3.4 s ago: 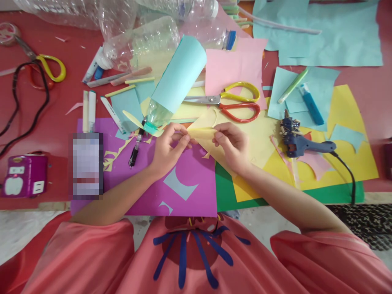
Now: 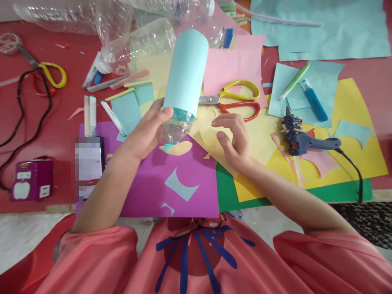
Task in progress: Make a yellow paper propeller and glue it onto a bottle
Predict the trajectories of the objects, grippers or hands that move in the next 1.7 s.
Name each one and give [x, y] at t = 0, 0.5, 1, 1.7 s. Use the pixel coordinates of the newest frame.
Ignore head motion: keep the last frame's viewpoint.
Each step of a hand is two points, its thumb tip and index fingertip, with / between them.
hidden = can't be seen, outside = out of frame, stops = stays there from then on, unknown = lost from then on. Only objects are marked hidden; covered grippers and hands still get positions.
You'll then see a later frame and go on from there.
plastic bottle wrapped in light blue paper: [185, 86] [184, 95] [181, 109] [184, 116]
left hand: [175, 104]/[176, 103] [195, 130]/[172, 89] [184, 120]/[173, 90] [184, 116]/[183, 103]
right hand: [218, 133]/[210, 131] [196, 151]/[198, 117] [190, 157]/[194, 124] [191, 158]/[196, 117]

